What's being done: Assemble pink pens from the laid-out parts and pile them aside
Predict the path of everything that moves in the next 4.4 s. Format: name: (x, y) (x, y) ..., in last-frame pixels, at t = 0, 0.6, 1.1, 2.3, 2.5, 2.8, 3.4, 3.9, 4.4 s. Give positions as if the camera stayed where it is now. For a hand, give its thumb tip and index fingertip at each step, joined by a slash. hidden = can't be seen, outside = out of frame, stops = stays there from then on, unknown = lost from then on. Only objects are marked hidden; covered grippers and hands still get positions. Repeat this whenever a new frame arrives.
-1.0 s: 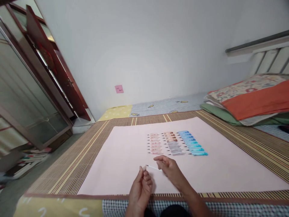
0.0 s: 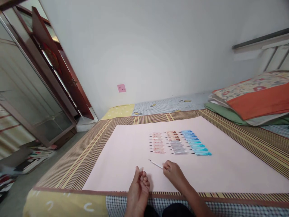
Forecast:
translucent pen grip section: (140, 170) (143, 165) (144, 166) (149, 170) (150, 170) (151, 170) (149, 170) stops
left hand: (139, 168)/(142, 171) (139, 164)/(142, 167) (139, 164)/(142, 168) (152, 168)/(151, 167) (153, 168)/(152, 169) (154, 168)/(153, 171) (148, 170)/(149, 170) (146, 167)/(147, 168) (146, 166)/(145, 168)
right hand: (165, 169)/(166, 171) (171, 159)/(171, 163) (173, 159)/(172, 163) (170, 162)/(170, 169) (170, 162)/(170, 169) (167, 164)/(168, 172) (179, 155)/(173, 162) (176, 162)/(173, 161) (176, 163)/(173, 161)

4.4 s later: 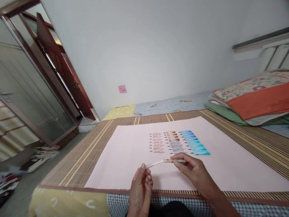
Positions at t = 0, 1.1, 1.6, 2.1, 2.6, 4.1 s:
white pen refill: (155, 164) (157, 172) hidden hidden hidden hidden
pink patterned pen barrel: (174, 161) (173, 168) (176, 165) (176, 163) (175, 162) (176, 159)
translucent pen grip section: (147, 166) (151, 173) (155, 173) (160, 174) (160, 171) (159, 168)
left hand: (145, 165)/(144, 167) (149, 166)/(152, 177) (159, 174)/(156, 170) (156, 170)/(160, 180) (156, 166)/(160, 176) (162, 167)/(157, 165)
right hand: (174, 161)/(170, 160) (165, 171)/(164, 170) (168, 165)/(168, 169) (168, 163)/(169, 168) (167, 161)/(169, 166) (170, 158)/(169, 163)

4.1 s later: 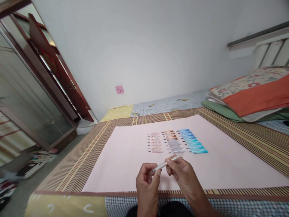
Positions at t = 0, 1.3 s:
left hand: (160, 168)/(155, 166) (155, 169)/(154, 174)
right hand: (167, 158)/(166, 163) (180, 154)/(165, 159)

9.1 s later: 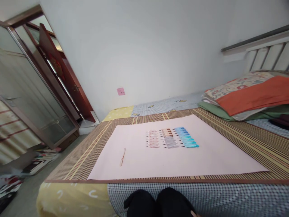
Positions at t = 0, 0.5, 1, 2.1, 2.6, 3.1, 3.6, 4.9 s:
white pen refill: hidden hidden hidden (153, 148) (153, 148) (153, 149) (153, 149) (155, 140)

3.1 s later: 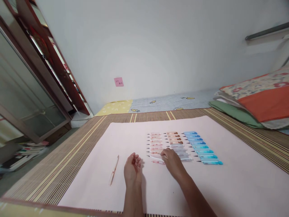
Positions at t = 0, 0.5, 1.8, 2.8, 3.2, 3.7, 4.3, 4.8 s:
white pen refill: (156, 158) (156, 159) (160, 147) (164, 144) (163, 146) (155, 149) (152, 151) (144, 149)
translucent pen grip section: hidden hidden (144, 149) (148, 152) (149, 153) (148, 151) (146, 153) (141, 153)
left hand: (134, 156)/(134, 153) (139, 153)/(139, 153) (141, 155)/(139, 151) (145, 152)/(145, 154) (147, 151)/(146, 155) (149, 152)/(147, 149) (144, 151)/(143, 152) (139, 152)/(140, 154)
right hand: (165, 158)/(162, 159) (163, 157)/(161, 156) (164, 152)/(164, 152) (173, 140)/(172, 140) (171, 141)/(170, 141) (163, 145)/(162, 147) (159, 147)/(158, 147) (162, 164)/(161, 165)

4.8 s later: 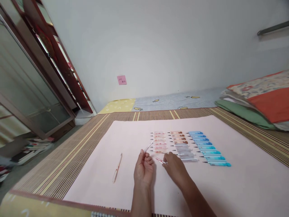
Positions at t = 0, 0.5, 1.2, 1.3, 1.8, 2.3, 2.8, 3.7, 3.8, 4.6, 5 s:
white pen refill: (148, 148) (148, 148) (156, 149) (156, 149) (158, 150) hidden hidden hidden hidden hidden hidden
pink patterned pen barrel: (161, 161) (169, 147) (173, 146) (173, 146) (169, 148) stops
translucent pen grip section: (145, 152) (144, 152) (148, 151) (149, 152) (152, 152) (155, 151) stops
left hand: (142, 150)/(144, 152) (142, 151)/(142, 152) (148, 149)/(146, 155) (149, 149)/(147, 155) (149, 148)/(150, 156) (155, 150)/(153, 152) (150, 148)/(152, 156) (153, 150)/(152, 154) (153, 150)/(151, 153) (158, 152)/(155, 149) (160, 154)/(157, 151)
right hand: (166, 163)/(165, 164) (170, 145)/(170, 145) (172, 145)/(171, 144) (172, 145)/(171, 144) (166, 147)/(164, 146) (165, 148)/(164, 147) (164, 152)/(163, 150) (164, 150)/(163, 147) (163, 149)/(162, 149) (166, 146)/(165, 149) (166, 145)/(165, 151)

